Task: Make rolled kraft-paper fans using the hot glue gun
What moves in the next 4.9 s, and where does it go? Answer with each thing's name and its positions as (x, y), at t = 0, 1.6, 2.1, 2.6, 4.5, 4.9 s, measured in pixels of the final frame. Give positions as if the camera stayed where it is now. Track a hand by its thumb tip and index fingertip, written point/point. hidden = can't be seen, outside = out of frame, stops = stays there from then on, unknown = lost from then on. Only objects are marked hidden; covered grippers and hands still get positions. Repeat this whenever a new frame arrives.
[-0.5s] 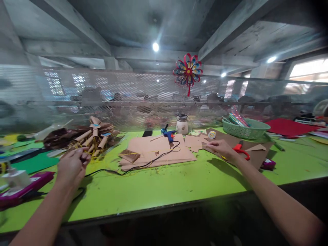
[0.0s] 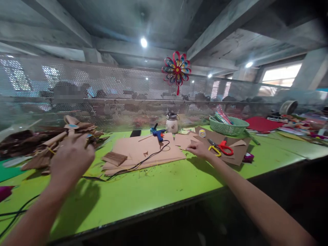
red and yellow scissors: (217, 147) (214, 148) (213, 146) (223, 143) (200, 149) (200, 150)
yellow string: (138, 147) (179, 148) (179, 147) (177, 148) stops
left hand: (106, 143)/(106, 134) (178, 147)/(178, 151) (177, 147)/(178, 150) (175, 148)/(176, 151) (171, 148)/(172, 152) (170, 149)/(172, 152)
right hand: (186, 149)/(187, 152) (210, 145)/(212, 142) (207, 141)/(208, 138) (214, 142)/(214, 144) (191, 153)/(189, 152) (193, 153)/(195, 158)

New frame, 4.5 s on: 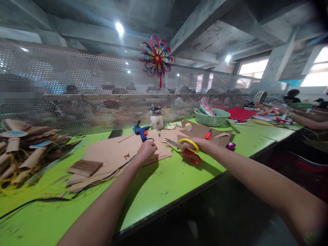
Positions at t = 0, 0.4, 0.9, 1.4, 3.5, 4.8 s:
red and yellow scissors: (183, 148) (184, 148) (184, 149) (185, 148) (192, 154) (192, 154)
yellow string: (159, 148) (159, 148) (158, 150) hidden (168, 160) (157, 159)
left hand: (155, 147)/(157, 151) (154, 148)/(156, 152) (158, 150)/(157, 148) (163, 154)/(161, 154) (148, 148)/(152, 151) (154, 158)/(157, 159)
right hand: (176, 151)/(175, 150) (178, 150)/(181, 155) (176, 153)/(176, 152) (182, 152)/(185, 155) unknown

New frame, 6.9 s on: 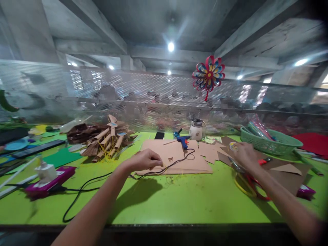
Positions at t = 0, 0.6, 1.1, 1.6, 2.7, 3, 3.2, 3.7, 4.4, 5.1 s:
pleated kraft paper: (142, 156) (142, 156) (142, 156) (142, 156) (147, 161) (146, 162) (145, 162) (150, 156) (173, 175) (165, 181)
yellow string: (165, 168) (179, 146) (182, 168) (162, 177) (167, 173) (156, 175) (156, 175) (156, 175) (180, 180) (198, 184)
left hand: (164, 164)/(162, 169) (165, 152)/(166, 150) (159, 152)/(160, 153) (139, 144)/(138, 151) (141, 155)/(141, 155) (141, 156)/(140, 152) (140, 156)/(141, 155) (142, 140)/(143, 140) (178, 182)/(173, 182) (166, 183)/(161, 187)

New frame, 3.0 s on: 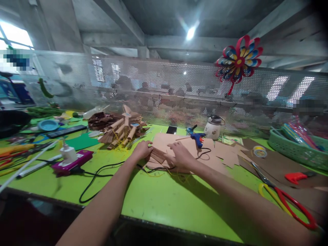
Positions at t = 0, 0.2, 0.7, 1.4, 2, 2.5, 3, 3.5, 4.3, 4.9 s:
pleated kraft paper: (157, 156) (154, 155) (158, 152) (205, 191) (189, 201) (190, 191) (186, 182) (188, 190) (185, 191) (203, 200)
flat kraft paper sheet: (227, 154) (227, 154) (227, 154) (227, 154) (227, 154) (227, 154) (225, 147) (238, 138) outside (207, 185)
yellow string: (172, 174) (172, 174) (172, 174) (198, 185) (217, 192) (204, 189) (201, 186) (202, 187) (209, 186) (215, 185)
left hand: (152, 148)/(152, 144) (151, 149)/(152, 148) (154, 133)/(156, 133) (193, 186)/(186, 183) (178, 182)/(172, 184) (180, 184)/(185, 182) (181, 183)/(184, 185) (181, 181)/(181, 183) (183, 169)/(182, 169) (185, 175)/(187, 173)
right hand: (167, 156)/(168, 148) (157, 162)/(160, 152) (168, 156)/(167, 148) (188, 182)/(185, 171) (256, 194)/(246, 189) (220, 146)/(221, 143) (221, 149)/(223, 148) (261, 142)/(254, 148) (208, 205)/(210, 208) (218, 176)/(216, 175)

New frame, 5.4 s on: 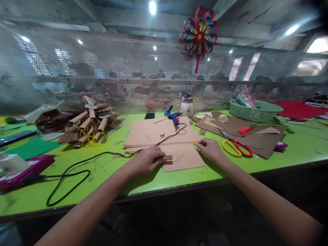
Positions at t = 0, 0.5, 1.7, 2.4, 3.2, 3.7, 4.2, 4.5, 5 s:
blue hot glue gun: (174, 117) (174, 117) (174, 117) (173, 115) (189, 128) (187, 138) stops
pleated kraft paper: (163, 159) (164, 159) (162, 162) (163, 162) (159, 151) (154, 155) stops
yellow string: (182, 153) (173, 155) (180, 159) (175, 160) (178, 148) hidden hidden hidden hidden
left hand: (165, 159)/(164, 164) (164, 160)/(164, 162) (164, 161)/(160, 165) (164, 162)/(162, 166) (168, 149)/(163, 155) (161, 150)/(161, 156) (161, 150)/(165, 158) stops
right hand: (196, 145)/(197, 148) (175, 157)/(172, 157) (193, 125)/(191, 127) (172, 114)/(175, 112) (191, 130)/(187, 136) (190, 141)/(190, 148) (189, 143)/(191, 150) (187, 143)/(191, 151) (188, 143)/(194, 148)

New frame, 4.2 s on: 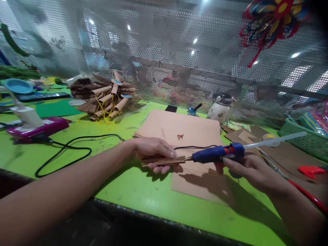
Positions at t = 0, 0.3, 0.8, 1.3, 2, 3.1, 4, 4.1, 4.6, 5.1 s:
blue hot glue gun: (218, 154) (216, 154) (216, 152) (214, 152) (216, 152) (216, 152) (214, 153) (211, 153) (218, 151) (218, 151)
right hand: (222, 162)/(220, 173) (220, 163)/(220, 174) (221, 162)/(226, 172) (218, 161)/(222, 172) (219, 161)/(225, 173) (220, 161)/(228, 172) (216, 162)/(223, 173) (215, 162)/(222, 172) (220, 159)/(224, 169) (221, 160)/(226, 170)

